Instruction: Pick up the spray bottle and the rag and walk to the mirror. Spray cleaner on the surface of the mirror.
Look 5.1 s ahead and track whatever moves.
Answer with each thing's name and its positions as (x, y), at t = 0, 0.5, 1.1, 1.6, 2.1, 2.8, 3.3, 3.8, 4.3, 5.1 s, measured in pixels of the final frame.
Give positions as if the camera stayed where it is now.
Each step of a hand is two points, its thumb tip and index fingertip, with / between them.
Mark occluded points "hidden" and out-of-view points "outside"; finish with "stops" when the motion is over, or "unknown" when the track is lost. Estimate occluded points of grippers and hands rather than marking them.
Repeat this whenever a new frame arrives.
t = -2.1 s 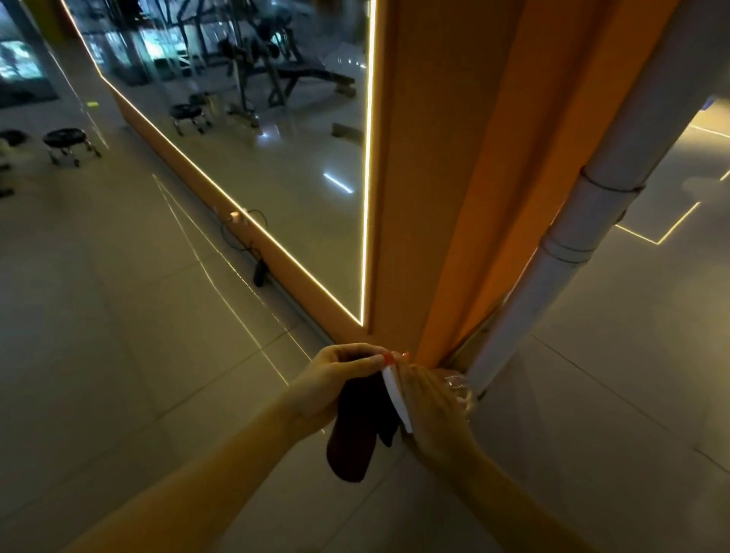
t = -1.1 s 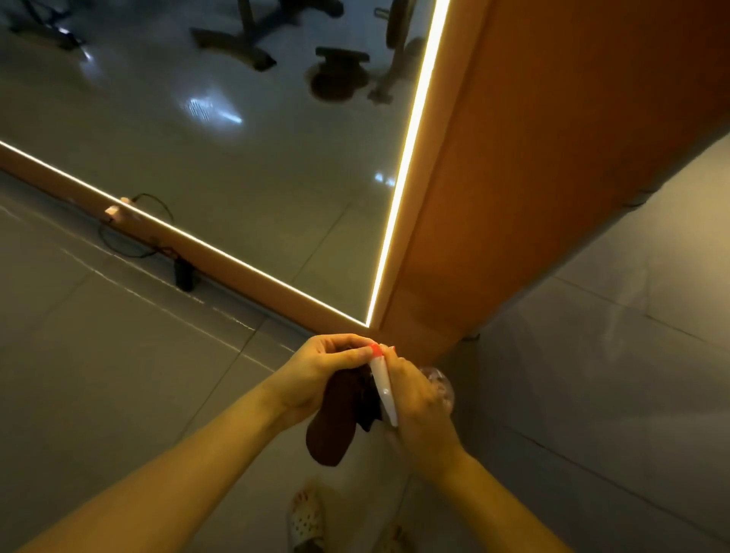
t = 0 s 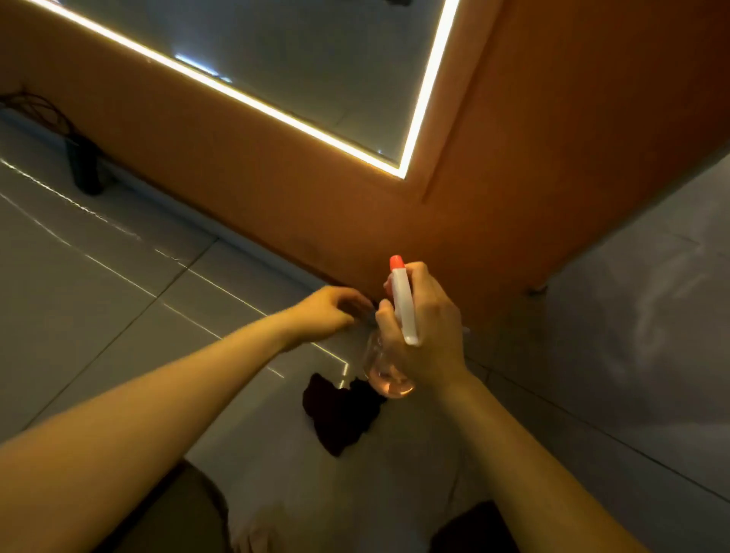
clear spray bottle with red and white trigger: (392, 342) (379, 272) hidden hidden hidden hidden hidden hidden hidden hidden
left hand: (345, 328)/(370, 312) (392, 302)/(404, 246) unknown
right hand: (380, 302)/(391, 285) (353, 170)/(365, 162) unknown

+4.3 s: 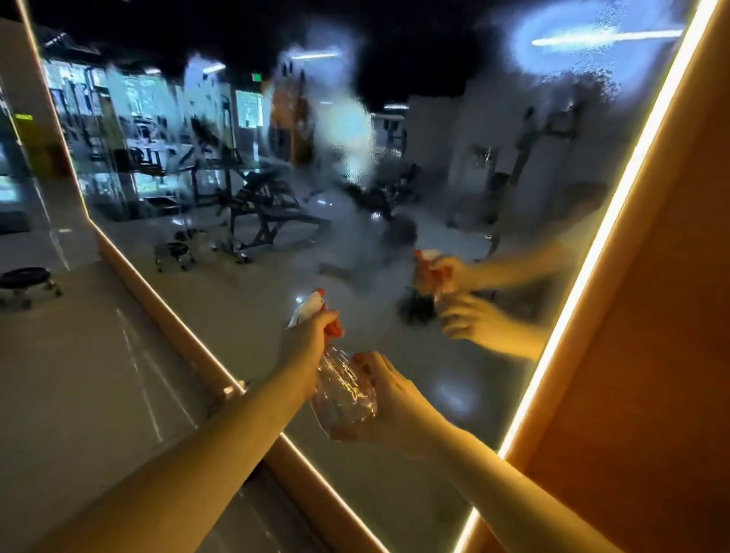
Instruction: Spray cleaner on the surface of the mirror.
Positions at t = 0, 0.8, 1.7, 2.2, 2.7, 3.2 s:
clear spray bottle with red and white trigger: (336, 374) (297, 392) (238, 203) (214, 192) (214, 275) (209, 264)
left hand: (332, 311)/(329, 293) (295, 345)/(290, 331) (245, 151)/(235, 140) (210, 140)/(208, 132) (211, 236)/(213, 236) (204, 230)/(200, 223)
right hand: (331, 433)/(349, 361) (293, 445)/(314, 379) (222, 247)/(258, 195) (202, 233)/(230, 185) (201, 304)/(224, 266) (204, 288)/(219, 255)

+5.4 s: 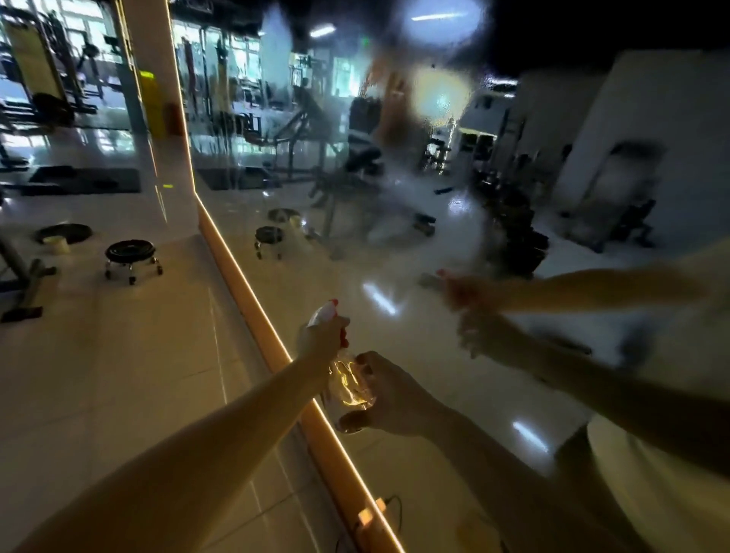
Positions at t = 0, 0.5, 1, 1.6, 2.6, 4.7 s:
clear spray bottle with red and white trigger: (343, 368) (314, 338) (296, 240) (278, 145) (264, 238) (213, 105)
left hand: (344, 317)/(340, 303) (321, 286)/(316, 273) (307, 180)/(306, 180) (282, 88)/(279, 84) (270, 206)/(266, 203) (211, 65)/(215, 67)
right hand: (334, 425)/(353, 361) (298, 384)/(321, 328) (280, 285)/(305, 230) (265, 188)/(282, 139) (256, 261)/(269, 230) (211, 131)/(214, 100)

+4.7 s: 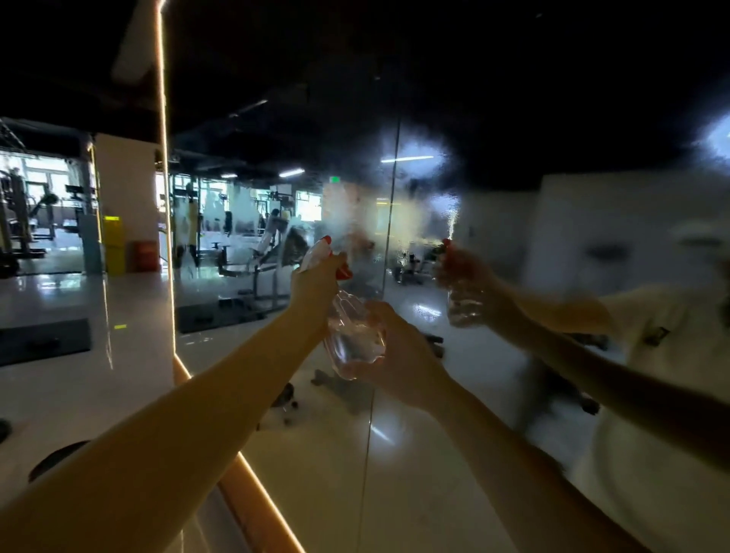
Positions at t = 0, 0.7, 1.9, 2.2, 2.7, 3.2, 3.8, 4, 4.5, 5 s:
clear spray bottle with red and white trigger: (348, 319) (290, 374) (270, 386) (265, 341) (251, 273) (220, 256) (198, 297) (199, 318) (194, 349) (195, 349)
left hand: (340, 254)/(347, 255) (289, 324)/(288, 313) (270, 353)/(268, 347) (263, 309)/(261, 300) (255, 242)/(257, 244) (218, 227)/(215, 217) (201, 266)/(203, 263) (205, 290)/(209, 285) (200, 329)/(201, 326) (198, 329)/(196, 326)
right hand: (346, 369)/(355, 313) (279, 419)/(293, 359) (267, 417)/(275, 378) (257, 363)/(267, 331) (238, 296)/(255, 265) (210, 282)/(223, 253) (181, 316)/(203, 290) (186, 336)/(202, 310) (181, 366)/(200, 339) (185, 362)/(201, 341)

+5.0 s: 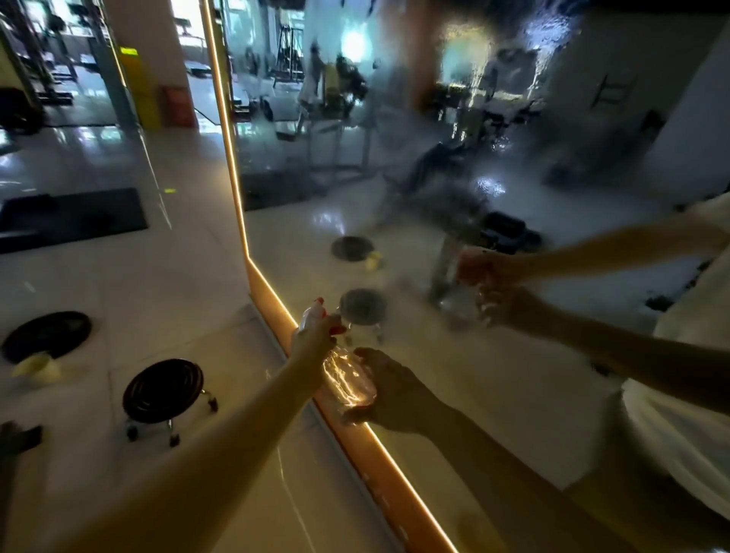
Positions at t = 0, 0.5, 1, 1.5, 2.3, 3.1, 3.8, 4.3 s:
clear spray bottle with red and white trigger: (341, 365) (330, 293) (310, 201) (276, 121) (229, 160) (245, 214) (231, 173) (205, 106)
left hand: (336, 315)/(326, 301) (323, 240)/(313, 230) (314, 140)/(310, 133) (271, 52)/(267, 34) (217, 110)/(224, 101) (244, 182)/(242, 179) (227, 143)/(229, 138) (197, 69)/(202, 65)
right hand: (339, 415)/(351, 348) (326, 332)/(337, 276) (299, 236)/(321, 185) (265, 163)/(286, 113) (211, 184)/(230, 145) (239, 230)/(250, 202) (218, 186)/(238, 166) (195, 122)/(211, 97)

